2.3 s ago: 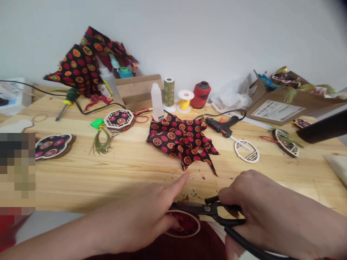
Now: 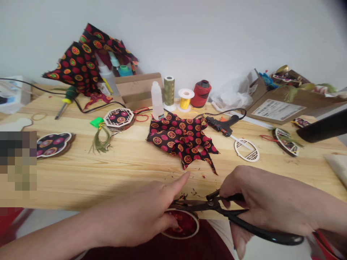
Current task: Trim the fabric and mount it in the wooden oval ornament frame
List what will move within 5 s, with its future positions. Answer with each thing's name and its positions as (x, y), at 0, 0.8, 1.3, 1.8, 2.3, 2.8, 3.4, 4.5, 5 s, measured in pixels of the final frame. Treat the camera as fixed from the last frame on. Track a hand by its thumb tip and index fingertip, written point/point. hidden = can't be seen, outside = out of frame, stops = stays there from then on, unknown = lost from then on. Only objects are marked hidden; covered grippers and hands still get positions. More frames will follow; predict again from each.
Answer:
black-handled scissors: (222, 209) (217, 209) (217, 209) (216, 208) (216, 207) (231, 177) (228, 174) stops
thin wooden ring frame: (179, 223) (179, 225) (179, 224) (179, 224) (179, 222) (173, 203) (175, 194) (175, 189) (175, 189)
round padded red fabric ornament: (181, 222) (180, 224) (180, 223) (180, 223) (180, 221) (174, 201) (177, 191) (176, 187) (176, 187)
left hand: (178, 216)/(188, 172) (178, 217)/(187, 172) (177, 218)/(187, 171) (177, 218)/(187, 171) (177, 216)/(185, 169) (173, 197)/(169, 157) (175, 187)/(159, 151) (172, 183)/(153, 150) (176, 192)/(186, 182)
right hand: (237, 227)/(244, 225) (233, 220)/(243, 223) (227, 220)/(244, 221) (233, 218)/(245, 218) (229, 220)/(244, 215) (234, 185)/(242, 181) (219, 177)/(213, 165) (190, 188)/(189, 191) (190, 185)/(192, 189)

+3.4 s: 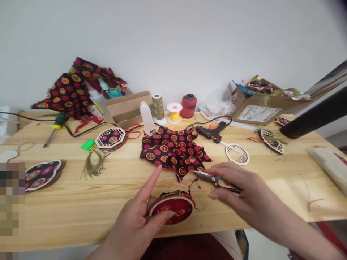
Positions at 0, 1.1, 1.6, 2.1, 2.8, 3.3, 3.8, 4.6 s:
thin wooden ring frame: (172, 211) (170, 207) (171, 207) (173, 207) (176, 212) (176, 212) (174, 210) (154, 202)
round padded red fabric ornament: (173, 208) (171, 204) (171, 204) (173, 205) (176, 210) (176, 210) (175, 208) (157, 201)
left hand: (171, 204)/(153, 167) (167, 200)/(147, 167) (172, 209)/(181, 197) (174, 225)/(175, 188) (175, 210)/(181, 189) (177, 217)/(180, 186) (177, 207)/(180, 189) (160, 199)/(156, 189)
right hand: (211, 187)/(206, 176) (183, 204)/(183, 207) (184, 200)/(187, 204) (186, 196)/(189, 203) (185, 198)/(189, 205) (186, 198)/(190, 207) (185, 197)/(187, 205) (234, 190)/(222, 179)

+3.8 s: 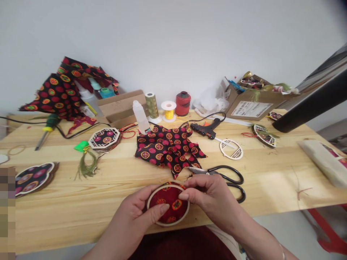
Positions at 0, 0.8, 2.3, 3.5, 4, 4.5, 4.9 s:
black-handled scissors: (217, 176) (214, 178) (190, 200) (194, 199) (197, 198) stops
thin wooden ring frame: (168, 205) (147, 198) (155, 194) (156, 195) (155, 194) (156, 195) (159, 199)
round padded red fabric ornament: (169, 204) (150, 197) (156, 193) (157, 193) (157, 193) (157, 194) (160, 198)
left hand: (171, 202)/(174, 185) (153, 195)/(149, 186) (156, 190)/(156, 175) (156, 191)/(156, 176) (158, 191)/(156, 180) (160, 192)/(158, 181) (162, 195)/(161, 185)
right hand: (178, 193)/(181, 200) (228, 184)/(217, 174) (190, 219)/(192, 207) (188, 216)/(201, 209) (198, 203)/(206, 206) (199, 212)/(203, 208) (197, 216)/(202, 209)

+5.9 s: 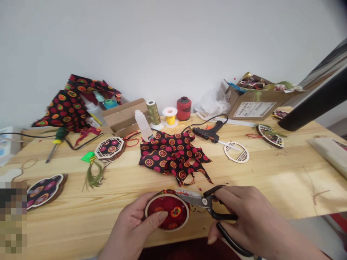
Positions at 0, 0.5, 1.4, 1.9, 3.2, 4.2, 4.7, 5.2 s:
black-handled scissors: (212, 207) (212, 210) (212, 208) (212, 210) (212, 210) (241, 176) (247, 171) (248, 169)
thin wooden ring frame: (167, 212) (171, 216) (171, 218) (173, 220) (176, 223) (172, 216) (169, 209) (173, 205)
round padded red fabric ornament: (168, 211) (171, 215) (172, 215) (174, 219) (177, 222) (174, 214) (170, 208) (174, 204)
left hand: (168, 211)/(171, 196) (172, 212)/(174, 193) (173, 213)/(176, 197) (175, 216)/(180, 196) (178, 220)/(184, 202) (175, 211)/(179, 201) (174, 203)/(175, 192) (175, 197)/(175, 182)
right hand: (212, 220)/(218, 217) (208, 230)/(218, 218) (211, 231)/(219, 216) (213, 234)/(226, 220) (215, 227)/(224, 214) (236, 184)/(250, 186) (253, 180)/(258, 185) (192, 229)/(200, 195)

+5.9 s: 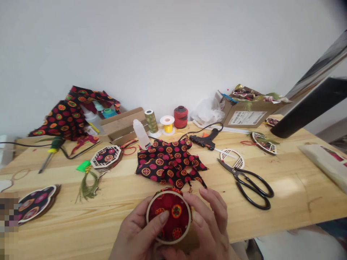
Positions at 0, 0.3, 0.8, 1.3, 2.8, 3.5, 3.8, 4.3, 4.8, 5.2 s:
thin wooden ring frame: (169, 217) (169, 216) (168, 216) (169, 216) (169, 216) (168, 221) (165, 242) (186, 198) (178, 202) (197, 181)
left hand: (172, 209)/(169, 194) (171, 209)/(168, 193) (171, 209)/(168, 193) (170, 209)/(168, 195) (165, 212)/(166, 193) (153, 197)/(166, 197) (154, 195)/(167, 196) (178, 214)/(179, 197) (174, 222)/(177, 193) (166, 219)/(171, 197)
right hand: (171, 236)/(185, 219) (169, 236)/(184, 215) (169, 229)/(185, 215) (170, 227)/(184, 213) (170, 235)/(188, 200) (169, 245)/(182, 206) outside/(183, 221) (189, 217)/(211, 174) (178, 220)/(193, 182) (197, 193)/(211, 169)

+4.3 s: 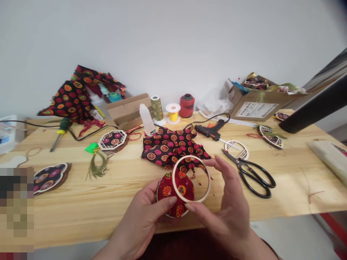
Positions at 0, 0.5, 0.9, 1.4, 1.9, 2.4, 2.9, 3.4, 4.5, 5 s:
thin wooden ring frame: (191, 180) (183, 183) (202, 166) (210, 164) (208, 166) (183, 183) (210, 166) (210, 169) stops
round padded red fabric ornament: (176, 194) (177, 190) (174, 191) (173, 187) stops
left hand: (183, 194)/(183, 180) (179, 201)/(181, 176) (171, 198)/(176, 179) (179, 188)/(177, 177) (177, 189)/(175, 176) (184, 193)/(180, 177) (178, 191)/(177, 178) (178, 190)/(176, 174) stops
right hand: (193, 197)/(218, 159) (182, 199)/(199, 166) (201, 177)/(216, 155) (208, 175)/(220, 155) (207, 176)/(218, 158) (183, 203)/(195, 171) (208, 174)/(216, 159) (211, 184)/(208, 185) (210, 180)/(218, 157) (207, 177)/(214, 156)

